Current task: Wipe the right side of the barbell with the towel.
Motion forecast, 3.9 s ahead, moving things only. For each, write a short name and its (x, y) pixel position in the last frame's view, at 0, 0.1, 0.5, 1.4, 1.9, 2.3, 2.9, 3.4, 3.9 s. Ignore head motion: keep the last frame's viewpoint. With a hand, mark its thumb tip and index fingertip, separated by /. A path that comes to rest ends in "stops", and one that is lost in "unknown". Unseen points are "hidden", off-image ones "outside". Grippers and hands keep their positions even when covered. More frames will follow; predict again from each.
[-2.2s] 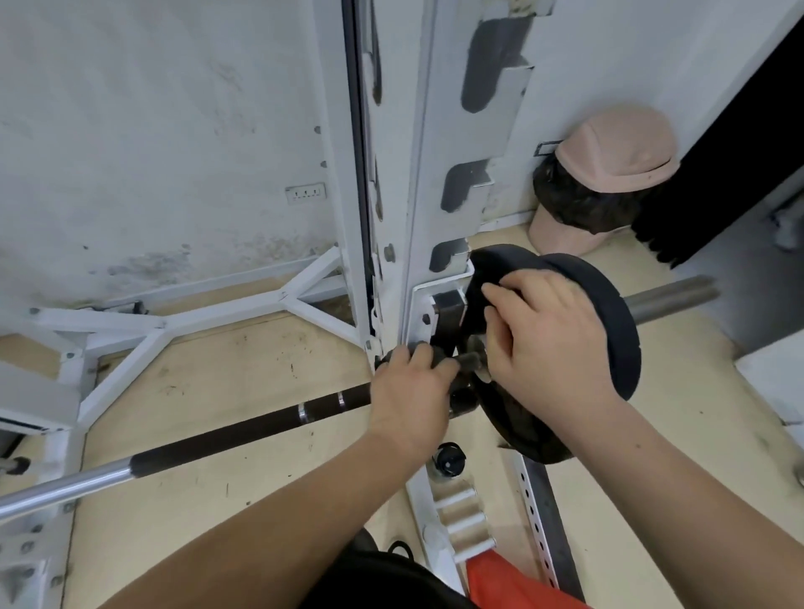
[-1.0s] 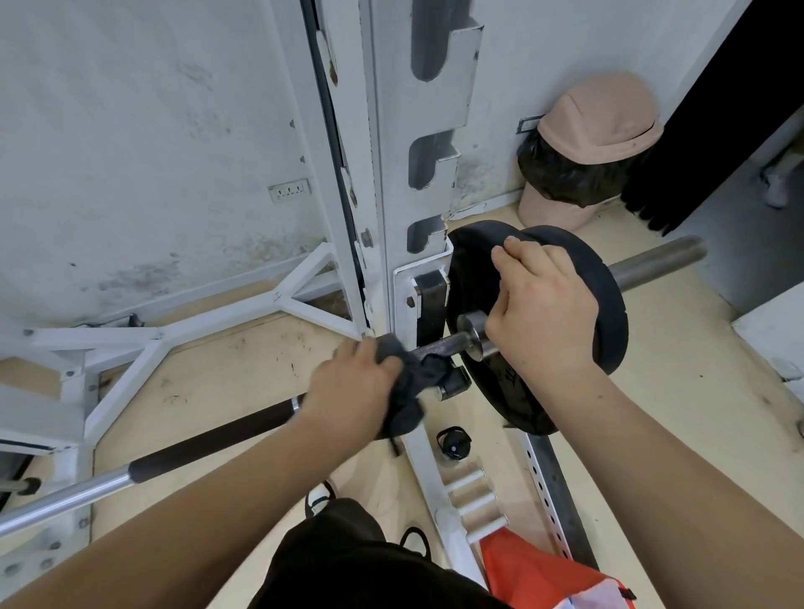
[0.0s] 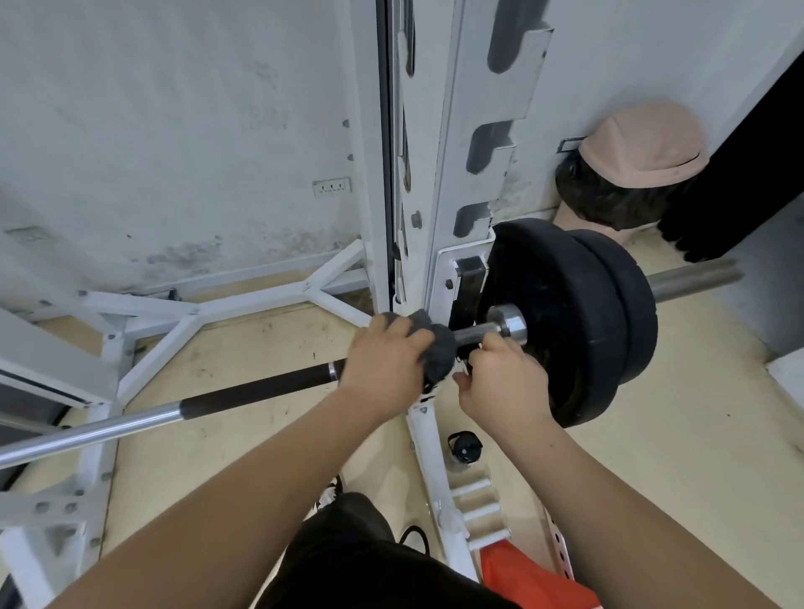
green and grey towel: (425, 348) (428, 348) (354, 363) (267, 382) (341, 362) (487, 340) (480, 345) (467, 346) (441, 356)
left hand: (420, 361)/(416, 342) (433, 362)/(421, 338) (337, 367)/(339, 345) (261, 388)/(265, 373) (324, 376)/(334, 352) (464, 363)/(489, 349) (468, 355)/(488, 337) (447, 353)/(467, 323) (428, 368)/(455, 329)
right hand: (463, 378)/(477, 376) (467, 376)/(475, 373) (397, 357)/(405, 351) (355, 374)/(356, 364) (475, 374)/(483, 365) (491, 376)/(493, 381) (504, 370)/(501, 370) (494, 364)/(499, 372) (477, 369)/(498, 375)

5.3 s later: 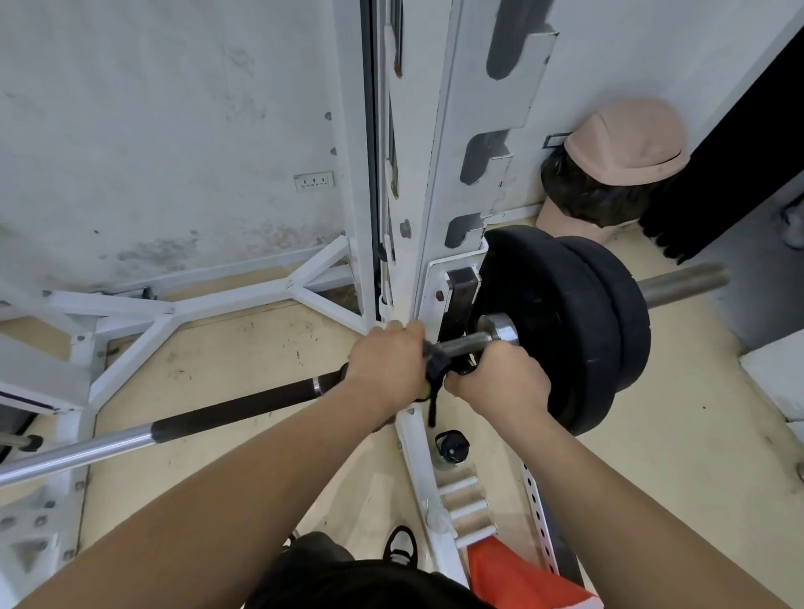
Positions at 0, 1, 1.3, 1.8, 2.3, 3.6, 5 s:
green and grey towel: (427, 368) (426, 366) (386, 381) (370, 389) (404, 424) (382, 405) (184, 417)
left hand: (419, 357)/(411, 340) (422, 348)/(433, 334) (368, 368)/(384, 356) (343, 404)/(367, 361) (398, 403)/(396, 399) (362, 388)/(370, 384) (166, 424)/(167, 403)
right hand: (448, 370)/(478, 376) (447, 369)/(480, 380) (452, 366)/(481, 381) (449, 366)/(480, 379) (459, 379)/(467, 387) (403, 366)/(400, 362) (329, 387)/(327, 376)

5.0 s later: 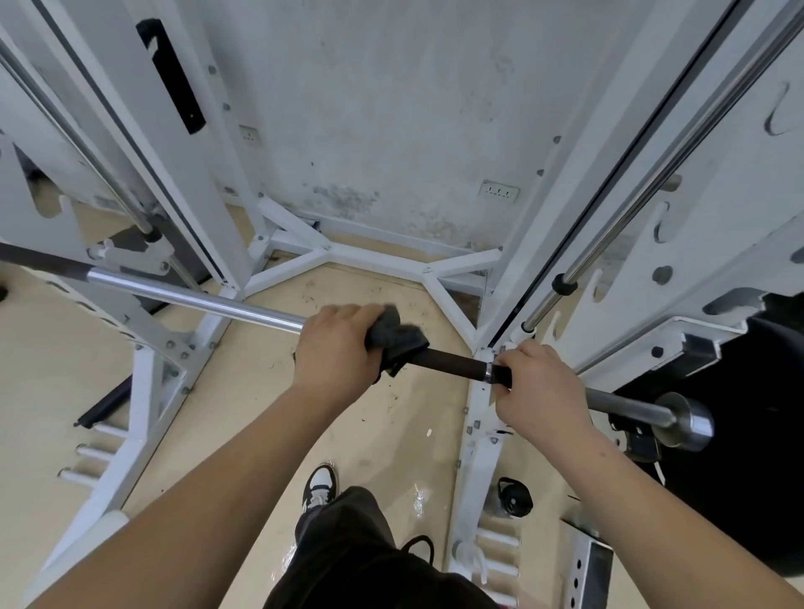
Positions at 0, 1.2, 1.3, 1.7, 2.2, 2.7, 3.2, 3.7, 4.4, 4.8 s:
green and grey towel: (391, 340) (462, 348) (486, 358) (402, 319) (420, 358) (405, 349) (460, 361) (457, 358) (412, 426) (441, 377)
left hand: (377, 339)/(384, 323) (449, 348)/(454, 333) (473, 361)/(482, 343) (399, 299)/(401, 277) (430, 330)/(417, 326) (397, 326)/(397, 324) (459, 349)/(465, 334) (449, 343)/(452, 327) (387, 398)/(380, 385) (456, 372)/(430, 376)
right hand: (502, 380)/(500, 369) (509, 377)/(506, 379) (507, 375)/(508, 378) (508, 378)/(507, 379) (516, 379)/(505, 378) (516, 375)/(508, 375) (512, 371)/(510, 374) (536, 371)/(530, 387) (511, 353)/(519, 389) (497, 406)/(511, 434)

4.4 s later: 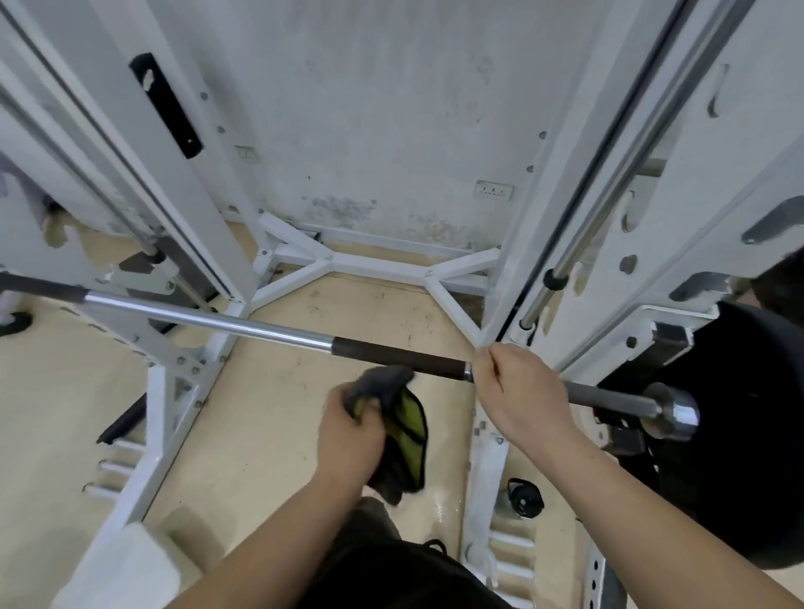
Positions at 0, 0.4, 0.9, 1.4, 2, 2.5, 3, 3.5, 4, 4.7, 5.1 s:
green and grey towel: (393, 427) (420, 377) (479, 367) (366, 413) (165, 362) (3, 268) (5, 281) (9, 275) outside outside (14, 268)
left hand: (368, 400)/(361, 388) (434, 372)/(410, 376) (499, 401)/(489, 377) (358, 397)/(349, 388) (157, 331)/(151, 334) (5, 258)/outside outside (7, 262)/outside (13, 264)/(5, 251) outside (17, 262)/(12, 247)
right hand: (481, 350)/(491, 385) (473, 403)/(488, 430) (564, 412)/(561, 427) (404, 358)/(404, 373) (208, 296)/(206, 308) (83, 261)/(82, 271) (37, 281)/(65, 284) (56, 287)/(67, 287) (58, 285)/(68, 285) (52, 287)/(59, 287) (66, 262)/(62, 273)

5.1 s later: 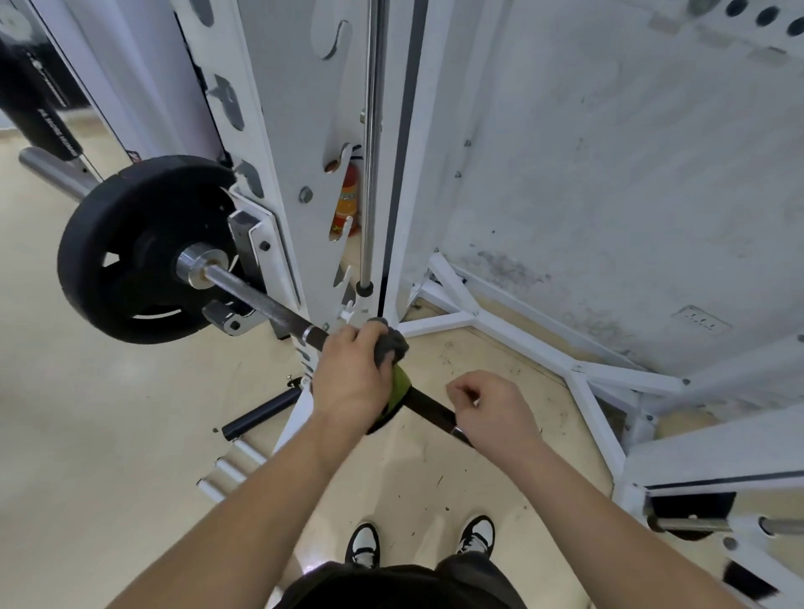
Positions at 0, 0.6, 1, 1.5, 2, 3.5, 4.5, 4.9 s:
green and grey towel: (387, 368) (475, 430) (447, 420) (421, 412) (279, 391) (342, 351) (245, 291) (271, 301)
left hand: (392, 361)/(388, 341) (476, 404)/(470, 384) (455, 397)/(464, 385) (454, 389)/(438, 386) (272, 372)/(269, 359) (333, 364)/(337, 340) (232, 300)/(235, 292) (270, 313)/(268, 297)
right hand: (459, 390)/(449, 400) (517, 401)/(514, 421) (492, 401)/(486, 418) (477, 393)/(466, 398) (388, 370)/(392, 379) (368, 358)/(368, 364) (301, 329)/(304, 336) (327, 319)/(314, 321)

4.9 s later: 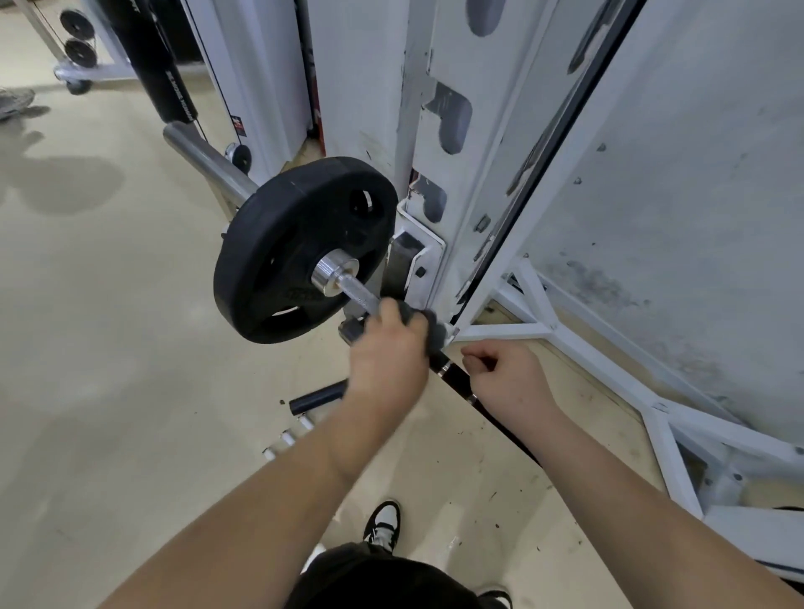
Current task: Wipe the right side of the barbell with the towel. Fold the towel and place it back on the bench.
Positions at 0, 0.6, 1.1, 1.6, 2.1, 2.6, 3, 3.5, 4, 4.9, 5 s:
green and grey towel: (412, 330) (419, 388) (489, 461) outside outside outside outside outside outside outside outside
left hand: (411, 344)/(408, 324) (405, 365)/(405, 355) (491, 445)/(498, 428) outside outside outside outside outside outside outside outside
right hand: (474, 362)/(459, 362) (478, 390)/(472, 399) (555, 452)/(536, 446) outside outside outside outside outside outside outside outside

